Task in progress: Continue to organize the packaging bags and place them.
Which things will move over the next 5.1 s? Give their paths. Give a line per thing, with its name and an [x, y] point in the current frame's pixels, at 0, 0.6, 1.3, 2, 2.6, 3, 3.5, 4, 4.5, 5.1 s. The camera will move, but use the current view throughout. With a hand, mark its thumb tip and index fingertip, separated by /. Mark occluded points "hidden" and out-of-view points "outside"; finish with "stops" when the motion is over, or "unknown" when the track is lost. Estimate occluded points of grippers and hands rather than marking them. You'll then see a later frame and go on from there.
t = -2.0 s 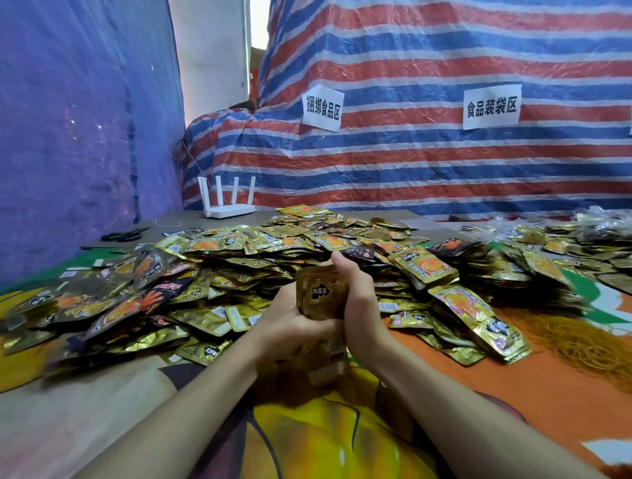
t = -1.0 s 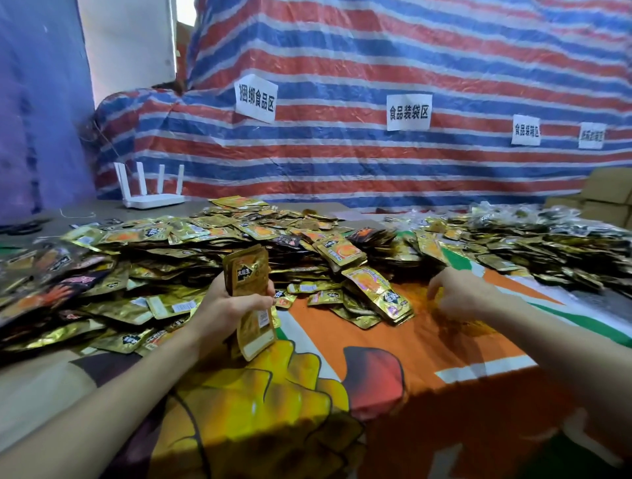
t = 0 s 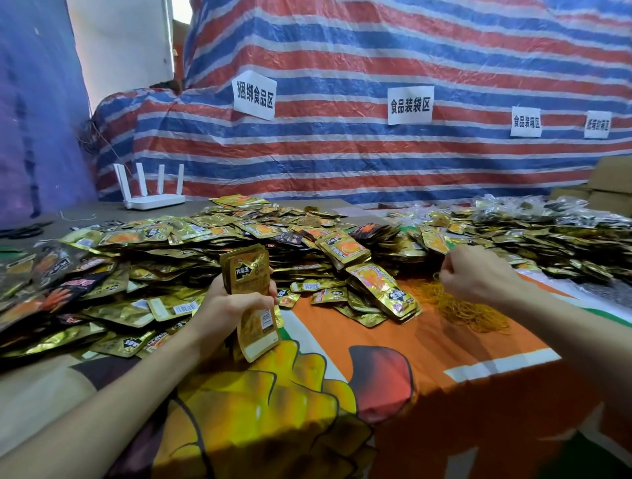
stack of gold snack packets: [251, 302] [237, 287] [227, 293] [213, 283] [203, 267] [212, 268] [246, 264] [353, 231] [344, 231] [344, 231]
yellow rubber band: [437, 279] [274, 268] [267, 282] [263, 275] [223, 266] [227, 265] hidden hidden hidden hidden
left hand: [271, 303]/[276, 285] [256, 290]/[263, 277] [246, 288]/[260, 283] [234, 275]/[230, 268] [209, 236]/[232, 245] [213, 246]/[243, 249] [260, 257]/[256, 271] [256, 266]/[266, 270] [225, 266]/[229, 249] [170, 272]/[178, 248]
right hand: [452, 272]/[456, 283] [280, 264]/[277, 271] [293, 251]/[290, 254] [248, 279]/[252, 244] [210, 315]/[222, 251] [219, 305]/[224, 259] [251, 292]/[263, 255] [343, 238]/[349, 227] [272, 243]/[277, 226] [231, 266]/[242, 255]

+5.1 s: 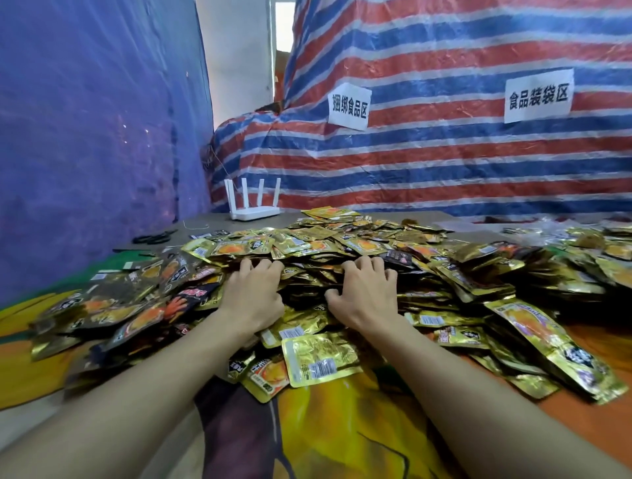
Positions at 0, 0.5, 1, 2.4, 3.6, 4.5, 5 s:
stack of gold snack packets: hidden [314, 251] [325, 234] [340, 231] [382, 286] [410, 325] [420, 320]
left hand: [272, 288]/[280, 262] [277, 251]/[286, 251] [273, 193]/[277, 205] [294, 179]/[301, 203] [388, 322]/[374, 282] [436, 353]/[426, 334] [430, 336]/[439, 326]
right hand: [333, 286]/[343, 274] [356, 260]/[353, 252] [397, 223]/[388, 219] [384, 218]/[373, 212] [386, 313]/[381, 275] [432, 280]/[408, 293] outside

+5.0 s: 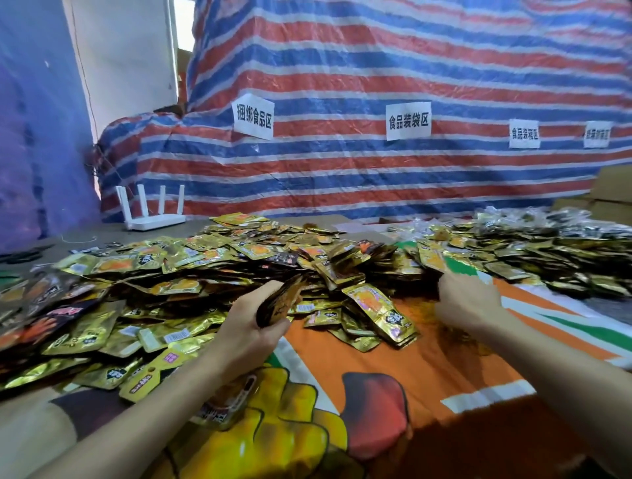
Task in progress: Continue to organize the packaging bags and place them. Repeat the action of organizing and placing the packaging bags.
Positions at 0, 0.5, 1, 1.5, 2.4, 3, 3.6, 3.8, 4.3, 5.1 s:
stack of gold snack packets: [279, 306] [256, 299] [227, 302] [169, 312] [179, 322] [154, 301] [169, 298] [180, 298] [298, 229] [311, 245]
yellow rubber band: hidden [431, 295] [384, 267] [223, 293] [241, 283] [198, 290] hidden hidden hidden hidden
left hand: [287, 317]/[294, 309] [274, 312]/[276, 305] [256, 299]/[262, 280] [208, 308]/[220, 295] [213, 313]/[225, 306] [198, 274]/[210, 277] [206, 275]/[224, 272] [219, 275]/[232, 284] [219, 287]/[232, 288] [249, 324]/[248, 320]
right hand: [448, 302]/[446, 301] [449, 288]/[443, 287] [384, 256]/[382, 260] [229, 289]/[229, 293] [237, 289]/[234, 264] [185, 328]/[197, 283] [185, 339]/[206, 280] [198, 335]/[214, 285] [301, 244]/[320, 225] [290, 248]/[304, 230]

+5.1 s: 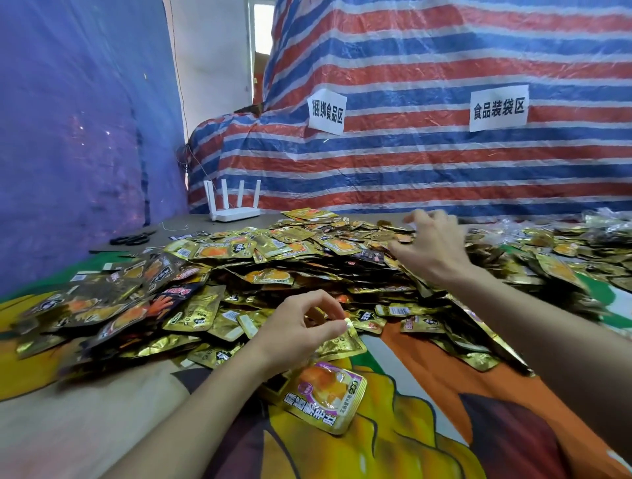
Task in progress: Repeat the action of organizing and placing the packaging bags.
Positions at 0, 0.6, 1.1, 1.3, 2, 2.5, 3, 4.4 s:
stack of gold snack packets: [420, 243] [447, 244] [447, 244] [447, 244] hidden hidden hidden hidden
stack of gold snack packets: hidden hidden [266, 338] [265, 333] [274, 267] [276, 259] [303, 265] [308, 271]
yellow and orange snack packet: [308, 391] [294, 382] [306, 342] [308, 338] [329, 274] [312, 272] [316, 274] [343, 272]
left hand: [349, 323]/[347, 319] [213, 378]/[243, 314] [228, 337]/[237, 328] [226, 321]/[239, 314] [228, 228]/[225, 234] [229, 243]/[238, 252] [278, 257]/[280, 262] [257, 265]/[278, 266]
right hand: [384, 245]/[398, 227] [299, 386]/[280, 310] [295, 363]/[299, 320] [299, 360]/[302, 311] [313, 282]/[321, 272] [298, 274]/[300, 270] [302, 271]/[307, 265] [326, 270]/[339, 264]

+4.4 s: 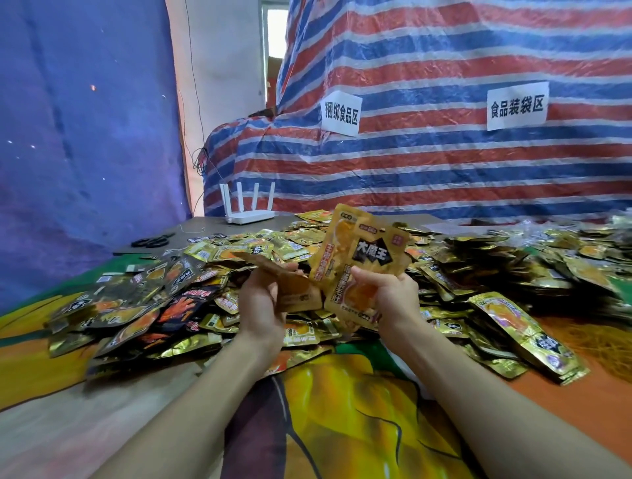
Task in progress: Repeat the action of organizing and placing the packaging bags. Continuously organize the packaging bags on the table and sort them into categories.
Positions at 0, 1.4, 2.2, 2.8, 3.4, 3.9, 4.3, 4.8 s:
stack of gold snack packets: [331, 274] [332, 298] [335, 308] [328, 304] [361, 314] [338, 314] [333, 305] [323, 306]
yellow rubber band: hidden hidden hidden hidden hidden [587, 319] [398, 277] [361, 305]
left hand: [279, 267]/[301, 269] [359, 308]/[309, 272] [352, 322]/[358, 306] [348, 314]/[348, 294] [381, 319]/[384, 300] [363, 316]/[369, 300] [355, 304]/[362, 282] [344, 297]/[350, 279]
right hand: [348, 272]/[361, 267] [362, 253]/[335, 268] [352, 254]/[324, 263] [376, 269]/[363, 267] [611, 338]/[573, 326] [608, 307]/[603, 318] [400, 265]/[401, 275] [372, 291]/[370, 296]

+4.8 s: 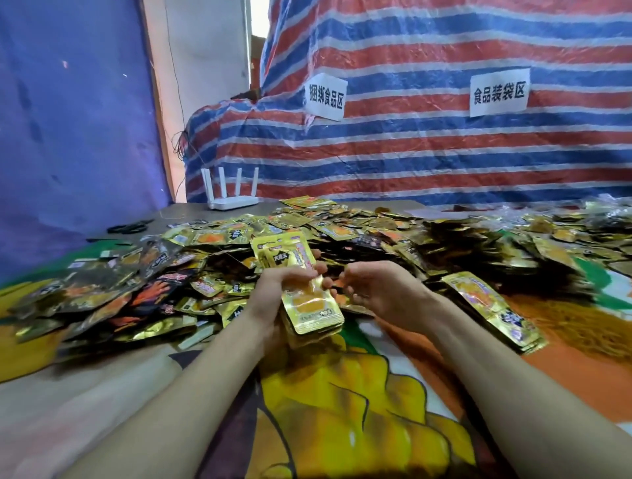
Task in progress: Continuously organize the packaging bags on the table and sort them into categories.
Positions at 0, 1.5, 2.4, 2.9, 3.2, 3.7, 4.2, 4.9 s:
stack of gold snack packets: [297, 286] [288, 262] [338, 251] [496, 212] [485, 217] [460, 224] stops
stack of gold snack packets: hidden hidden hidden hidden hidden hidden [299, 268] [293, 239]
yellow rubber band: [336, 285] [303, 262] hidden hidden hidden hidden hidden hidden
left hand: [318, 277]/[326, 260] [297, 248]/[319, 242] [363, 268]/[356, 275] [411, 250]/[415, 252] [413, 241]/[419, 245] [284, 310]/[275, 280] [292, 276]/[291, 251] [270, 230]/[275, 228]
right hand: [348, 272]/[345, 276] [299, 308]/[307, 263] [344, 289]/[368, 247] [476, 218]/[501, 219] [484, 206]/[494, 229] [344, 255]/[337, 232] [313, 271]/[312, 252] [310, 242]/[311, 247]

